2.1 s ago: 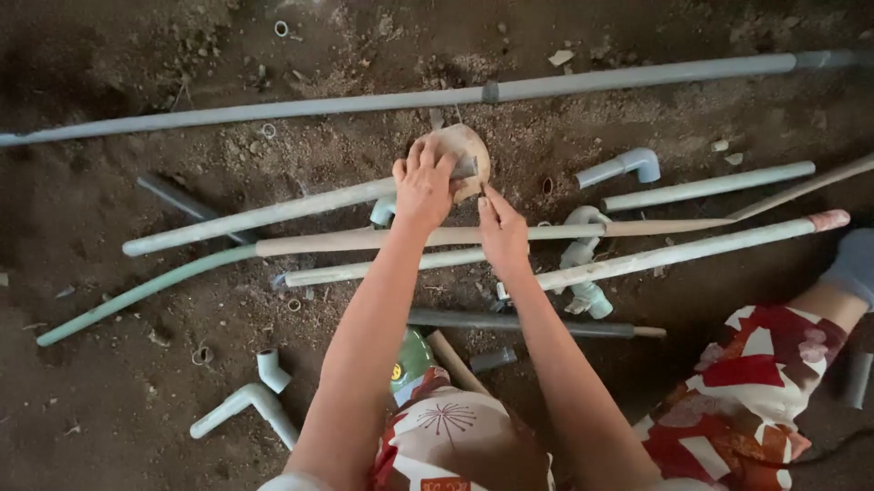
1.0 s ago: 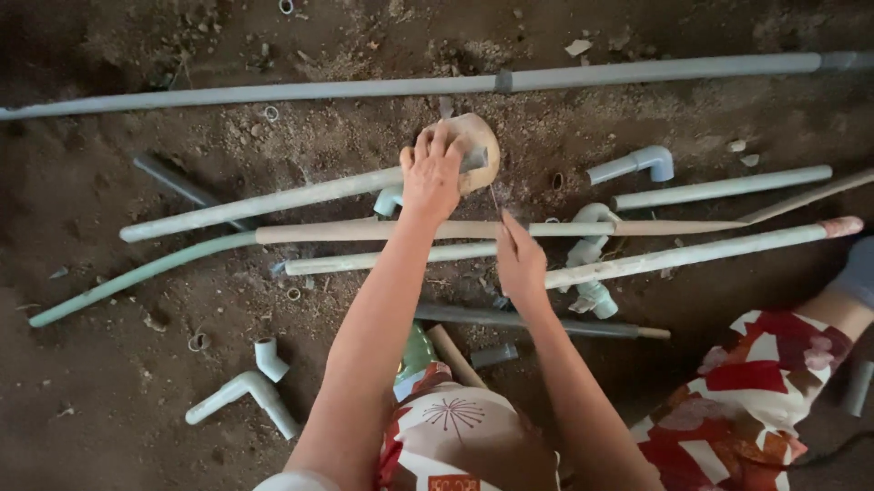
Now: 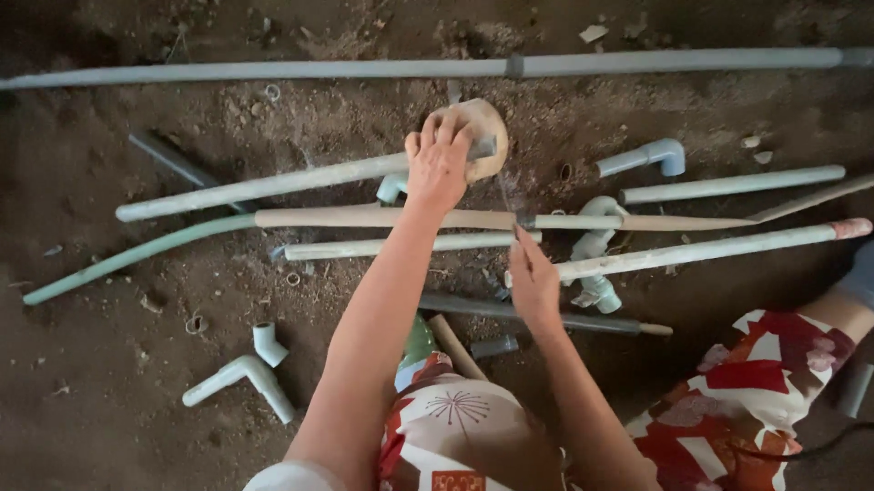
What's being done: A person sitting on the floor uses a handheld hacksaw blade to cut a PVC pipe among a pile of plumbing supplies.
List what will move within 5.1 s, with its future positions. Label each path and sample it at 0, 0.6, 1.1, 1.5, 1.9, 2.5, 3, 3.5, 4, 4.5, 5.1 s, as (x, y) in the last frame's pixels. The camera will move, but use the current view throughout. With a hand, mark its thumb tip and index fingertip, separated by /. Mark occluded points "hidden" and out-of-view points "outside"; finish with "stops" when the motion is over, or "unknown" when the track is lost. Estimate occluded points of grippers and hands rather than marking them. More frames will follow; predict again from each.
hacksaw blade: (505, 191) (506, 192) (500, 180) (491, 136) (506, 193) (505, 191) (494, 141) (491, 138) (506, 171) (508, 189) (510, 196)
left hand: (464, 158)/(471, 130) (460, 157)/(473, 133) (453, 158)/(472, 136) (454, 160)/(471, 137) (471, 159)/(477, 134) (462, 155)/(475, 132) (466, 165)/(467, 123) (447, 156)/(461, 130) (447, 153)/(467, 129) (441, 148)/(459, 126) (440, 148)/(458, 128)
right hand: (516, 247)/(518, 231) (517, 248)/(522, 233) (508, 225)/(509, 208) (498, 185)/(502, 171) (518, 245)/(520, 230) (519, 246)/(518, 227) (504, 192)/(506, 179) (501, 191)/(504, 176) (511, 215)/(513, 198) (521, 242)/(522, 224) (523, 249)/(523, 232)

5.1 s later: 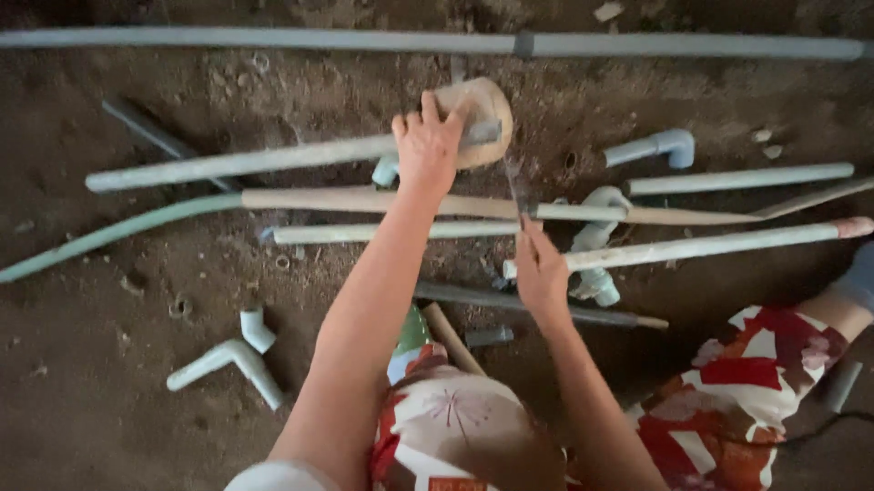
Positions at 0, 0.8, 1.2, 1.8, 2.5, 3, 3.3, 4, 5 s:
hacksaw blade: (513, 181) (501, 128) (513, 181) (510, 180) (516, 180) (515, 175) (495, 115) (502, 131) (500, 122)
left hand: (441, 128)/(461, 107) (448, 132)/(458, 107) (449, 133)/(467, 103) (445, 133)/(462, 103) (444, 137)/(472, 97) (450, 130)/(465, 103) (445, 132)/(461, 103) (432, 128)/(446, 79) (432, 131)/(448, 82)
right hand: (525, 238)/(525, 220) (507, 183)/(511, 165) (521, 245)/(522, 222) (514, 243)/(516, 217) (522, 240)/(524, 217) (517, 238)/(519, 215) (505, 171)/(509, 153) (507, 191)/(512, 172) (506, 179)/(511, 159)

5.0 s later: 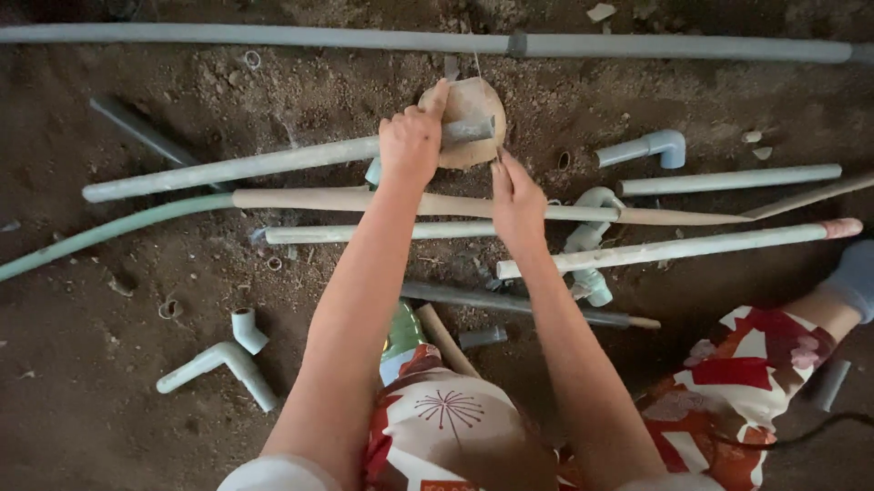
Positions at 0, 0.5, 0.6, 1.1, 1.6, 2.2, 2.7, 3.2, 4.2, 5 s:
hacksaw blade: (489, 119) (499, 154) (489, 120) (495, 160) (500, 177) (501, 174) (500, 168) (488, 125) (501, 173) (501, 172)
right hand: (495, 174)/(501, 155) (506, 210)/(510, 189) (496, 172)/(498, 152) (501, 215)/(505, 193) (509, 236)/(511, 215) (510, 231)/(510, 211) (507, 227)/(510, 206) (495, 185)/(499, 159) (509, 232)/(510, 211) (509, 227)/(511, 208)

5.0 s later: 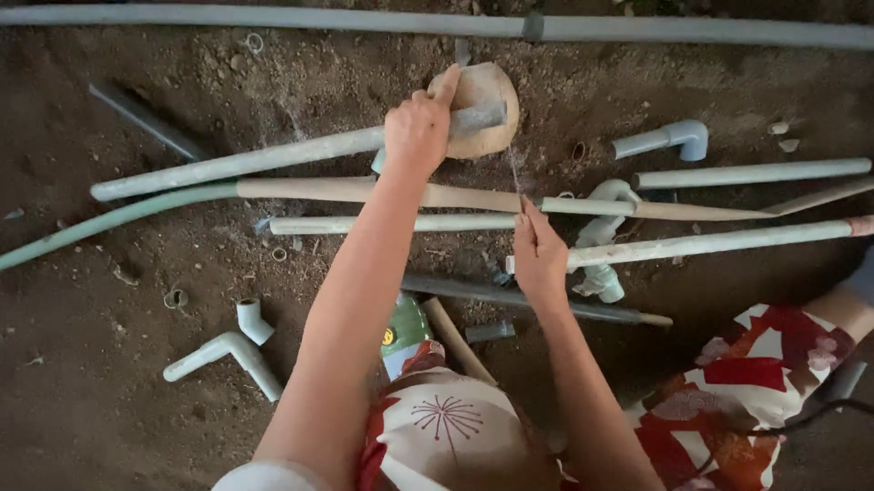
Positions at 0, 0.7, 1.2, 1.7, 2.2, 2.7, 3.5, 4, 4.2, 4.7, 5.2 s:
hacksaw blade: (513, 165) (508, 142) (510, 154) (512, 160) (510, 152) (505, 131) (508, 150) (512, 161) (499, 108) (506, 135) (512, 155)
right hand: (520, 224)/(523, 203) (511, 197)/(515, 175) (516, 213)/(519, 190) (517, 222)/(522, 200) (513, 215)/(517, 190) (511, 198)/(515, 177) (517, 213)/(517, 190) (518, 224)/(521, 201) (504, 165)/(509, 141) (513, 196)/(516, 172) (519, 217)/(521, 193)

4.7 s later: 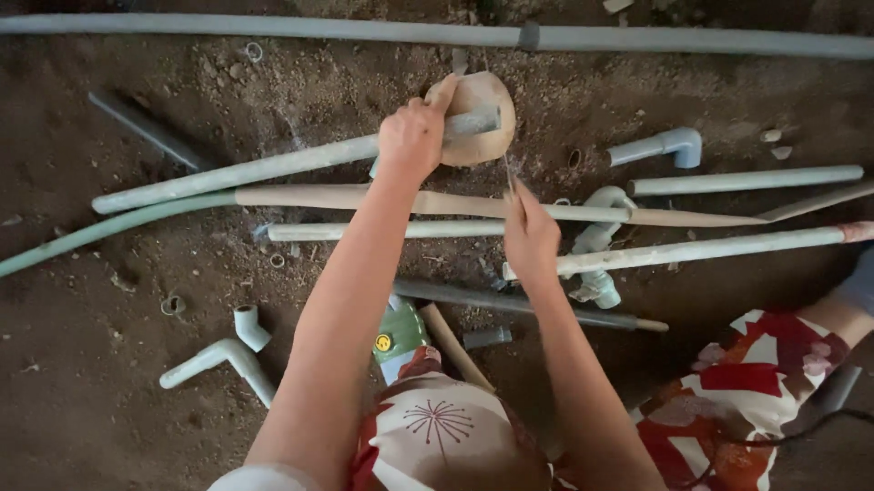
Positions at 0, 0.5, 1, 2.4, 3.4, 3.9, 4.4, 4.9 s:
hacksaw blade: (503, 145) (508, 164) (504, 163) (498, 125) (504, 173) (493, 116) (496, 131) (502, 158)
right hand: (510, 205)/(513, 181) (516, 225)/(518, 202) (511, 227)/(515, 206) (500, 173)/(507, 156) (519, 236)/(519, 210) (498, 162)/(500, 146) (502, 178)/(504, 162) (507, 213)/(511, 194)

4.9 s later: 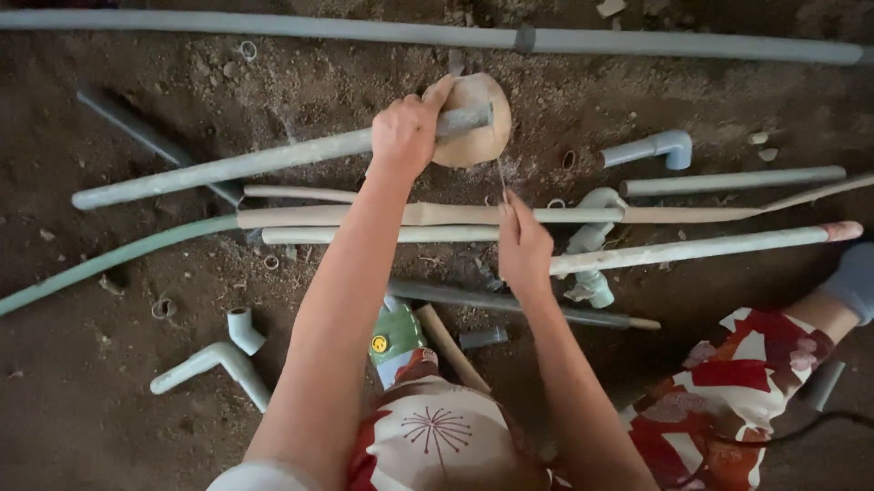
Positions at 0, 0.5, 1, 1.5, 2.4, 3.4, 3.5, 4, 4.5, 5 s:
hacksaw blade: (498, 160) (499, 165) (499, 158) (528, 172) (501, 180) (500, 167) (499, 160) (494, 155) (493, 129) (483, 89)
pale gray PVC pipe with darker end: (283, 157) (284, 155) (301, 159) (293, 153) (292, 149) (293, 151) (294, 150) (293, 148) (289, 147) (283, 137)
left hand: (425, 115)/(446, 77) (424, 119)/(446, 74) (477, 131)/(468, 99) (476, 123)/(467, 100) (478, 115)/(463, 104) (470, 114)/(466, 104) (479, 116)/(464, 101) stops
right hand: (504, 215)/(508, 196) (505, 222)/(507, 203) (516, 217)/(517, 205) (543, 244)/(541, 218) (519, 243)/(516, 221) (512, 224)/(512, 203) (514, 221)/(512, 198) (504, 213)/(505, 190) (499, 188)/(502, 169) (494, 157)/(497, 134)

